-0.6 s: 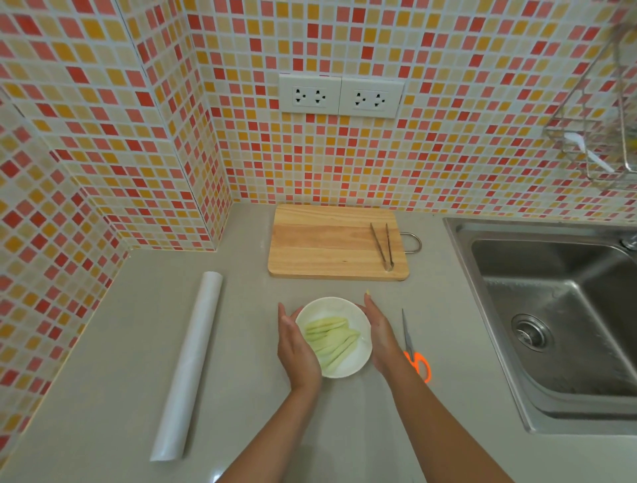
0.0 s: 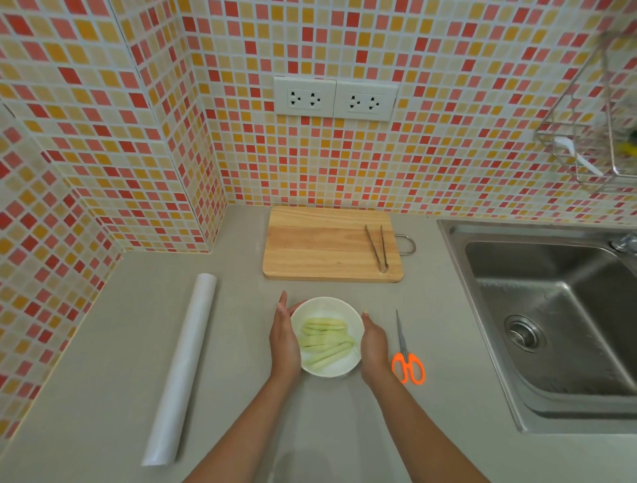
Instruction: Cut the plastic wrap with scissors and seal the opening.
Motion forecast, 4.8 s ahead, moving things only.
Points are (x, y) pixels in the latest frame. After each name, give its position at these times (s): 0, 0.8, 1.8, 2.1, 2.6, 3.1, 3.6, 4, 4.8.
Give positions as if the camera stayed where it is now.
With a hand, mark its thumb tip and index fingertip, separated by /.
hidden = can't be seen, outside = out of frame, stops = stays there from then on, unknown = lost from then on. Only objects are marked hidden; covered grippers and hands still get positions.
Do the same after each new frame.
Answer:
left hand: (279, 301)/(289, 292) (276, 296)/(288, 290) (281, 299)/(291, 287) (279, 290)/(288, 280) (285, 331)/(279, 314) (280, 311)/(285, 297) (281, 320)/(285, 305) (285, 316)/(299, 303) (278, 303)/(299, 295)
right hand: (364, 314)/(349, 327) (360, 301)/(335, 317) (376, 315)/(347, 312) (377, 299)/(356, 302) (368, 307)/(341, 306) (382, 294)/(356, 294) (379, 303)/(350, 302) (380, 311)/(348, 309) (374, 300)/(350, 302)

